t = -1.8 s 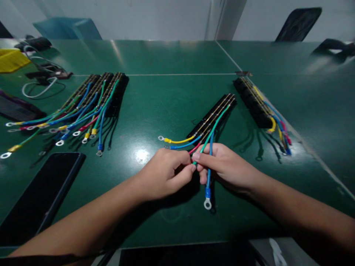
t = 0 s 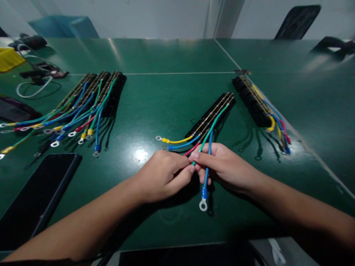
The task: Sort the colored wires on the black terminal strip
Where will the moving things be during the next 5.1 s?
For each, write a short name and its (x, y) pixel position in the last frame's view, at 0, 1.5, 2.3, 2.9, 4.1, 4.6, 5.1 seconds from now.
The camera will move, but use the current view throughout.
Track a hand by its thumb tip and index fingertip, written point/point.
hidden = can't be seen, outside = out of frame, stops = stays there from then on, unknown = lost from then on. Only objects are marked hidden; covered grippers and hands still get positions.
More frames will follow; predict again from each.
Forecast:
left hand: (192, 169)/(191, 178) (191, 169)/(190, 176) (192, 168)/(189, 176) (191, 169)/(188, 176) (190, 171)/(187, 172) stops

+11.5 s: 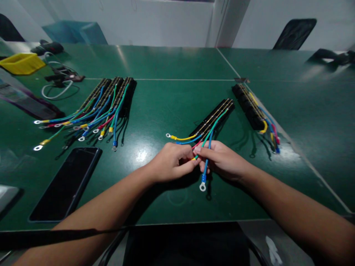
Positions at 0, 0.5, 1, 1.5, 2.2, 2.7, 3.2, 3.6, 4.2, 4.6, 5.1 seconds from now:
left hand: (198, 162)/(190, 165) (197, 162)/(190, 165) (199, 161)/(191, 166) (200, 164)/(191, 167) (198, 160)/(190, 163) (197, 159)/(191, 165) (199, 166)/(199, 161) (206, 168)/(198, 164) (205, 164)/(199, 165) (203, 166)/(199, 162) (204, 163)/(200, 161)
right hand: (193, 152)/(197, 159) (191, 151)/(194, 157) (193, 147)/(194, 155) (194, 149)/(197, 157) (194, 148)/(196, 157) (194, 148)/(198, 157) (198, 148)/(202, 155) (192, 158)/(200, 166) (193, 151)/(199, 160) stops

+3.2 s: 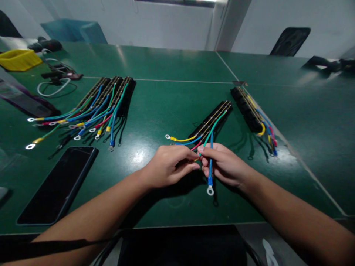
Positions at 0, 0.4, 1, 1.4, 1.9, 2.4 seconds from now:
left hand: (198, 167)/(197, 162) (205, 169)/(196, 166) (204, 165)/(197, 166) (202, 167)/(198, 163) (203, 164)/(198, 163) (201, 161)/(197, 161)
right hand: (197, 149)/(200, 156) (191, 159)/(198, 167) (191, 152)/(198, 162) stops

